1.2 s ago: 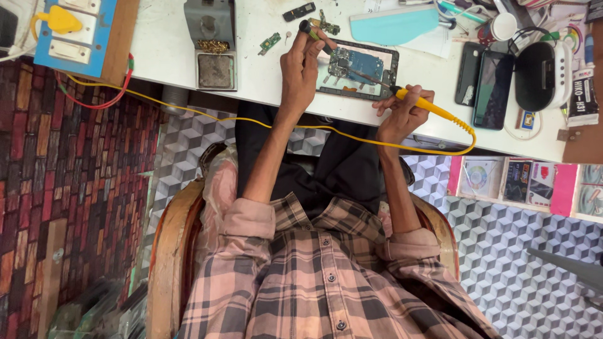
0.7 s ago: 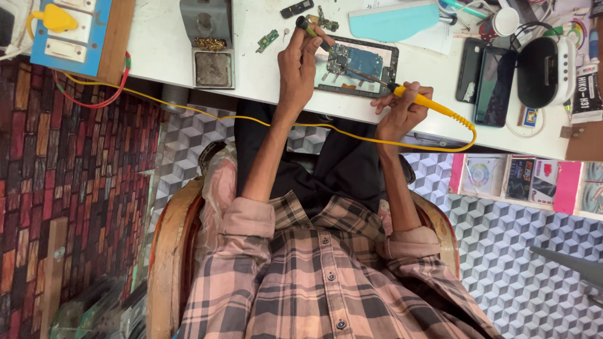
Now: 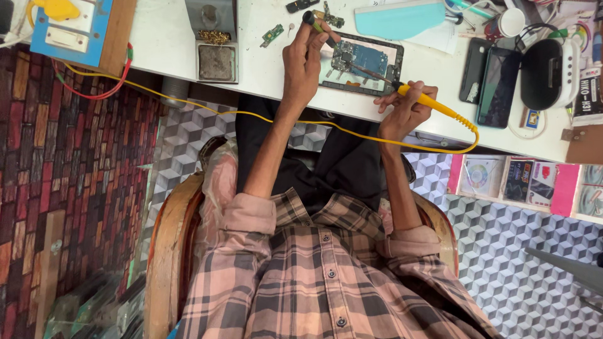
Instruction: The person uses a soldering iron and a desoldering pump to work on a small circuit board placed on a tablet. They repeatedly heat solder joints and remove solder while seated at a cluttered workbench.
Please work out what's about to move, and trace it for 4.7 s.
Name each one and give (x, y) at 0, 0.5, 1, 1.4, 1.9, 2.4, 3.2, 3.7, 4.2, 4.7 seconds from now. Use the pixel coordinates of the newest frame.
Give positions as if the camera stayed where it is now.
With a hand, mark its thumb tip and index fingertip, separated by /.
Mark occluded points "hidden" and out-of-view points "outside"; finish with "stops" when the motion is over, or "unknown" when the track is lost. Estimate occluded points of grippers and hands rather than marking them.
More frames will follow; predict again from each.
yellow soldering iron: (423, 99) (422, 99) (421, 99) (411, 104) (408, 80) (414, 63) (432, 92) (429, 93) stops
right hand: (421, 86)/(409, 89) (420, 86)/(409, 88) (420, 86)/(408, 89) (408, 88)/(402, 93) (395, 57)/(394, 79) (398, 45)/(400, 67) (434, 77)/(421, 89) (430, 79)/(417, 87) stops

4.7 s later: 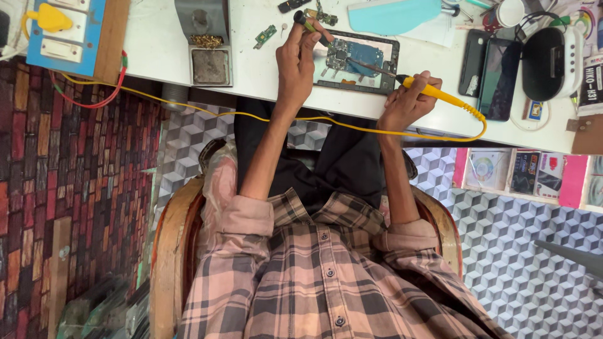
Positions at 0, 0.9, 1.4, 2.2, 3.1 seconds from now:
yellow soldering iron: (427, 89) (425, 90) (425, 91) (413, 46) (428, 71)
right hand: (429, 75)/(416, 84) (427, 76)/(414, 85) (425, 76)/(414, 86) (402, 28)/(403, 47) (422, 60)/(419, 62)

